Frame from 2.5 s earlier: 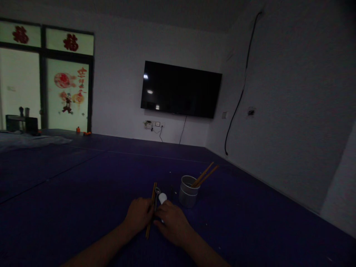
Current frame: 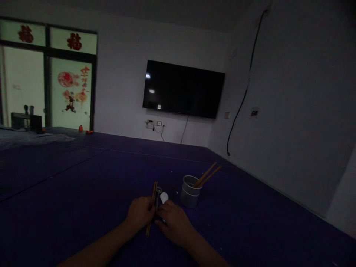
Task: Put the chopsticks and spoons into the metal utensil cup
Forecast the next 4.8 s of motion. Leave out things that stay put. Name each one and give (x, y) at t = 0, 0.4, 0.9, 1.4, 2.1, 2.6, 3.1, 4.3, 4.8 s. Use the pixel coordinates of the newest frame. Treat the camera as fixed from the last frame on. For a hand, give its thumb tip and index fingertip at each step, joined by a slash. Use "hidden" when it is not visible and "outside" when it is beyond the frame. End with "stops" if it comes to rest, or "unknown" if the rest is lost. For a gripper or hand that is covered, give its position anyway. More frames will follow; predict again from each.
left hand: (153, 207)/(152, 211) (153, 208)/(152, 212) (154, 207)/(154, 210) (153, 207)/(154, 209) (154, 206)/(154, 210) (153, 207)/(154, 208) (154, 207)/(153, 210) (148, 205)/(150, 202) (149, 201)/(144, 206)

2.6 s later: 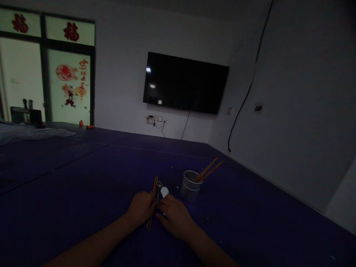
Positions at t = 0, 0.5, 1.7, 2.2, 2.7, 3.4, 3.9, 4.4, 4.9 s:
pair of wooden chopsticks: (153, 202) (153, 202) (149, 200) (147, 199) stops
left hand: (154, 201)/(154, 202) (155, 201)/(154, 204) (149, 199)/(150, 196) (150, 195)/(145, 200) (148, 197)/(144, 200) stops

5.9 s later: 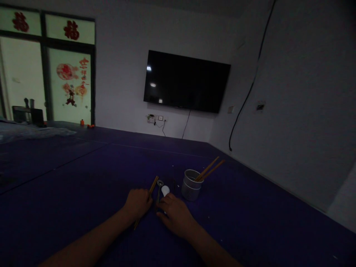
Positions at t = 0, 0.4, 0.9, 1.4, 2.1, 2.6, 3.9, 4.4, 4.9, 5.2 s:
pair of wooden chopsticks: (147, 200) (147, 200) (147, 199) (147, 200) (167, 189) (180, 189) (205, 173) stops
left hand: (150, 197)/(146, 200) (150, 197)/(147, 201) (149, 197)/(146, 199) (149, 200)/(147, 199) (160, 198)/(162, 196) (162, 204)/(166, 200) (163, 201)/(162, 206) (163, 202)/(161, 206) (163, 202)/(162, 205) (160, 200)/(158, 202)
right hand: (158, 215)/(155, 210) (158, 215)/(155, 210) (158, 215)/(155, 210) (158, 215)/(156, 210) (166, 193)/(162, 190) (176, 187)/(171, 192) (200, 173)/(199, 180) (214, 170)/(230, 163) (168, 197)/(167, 202) (170, 196)/(170, 204)

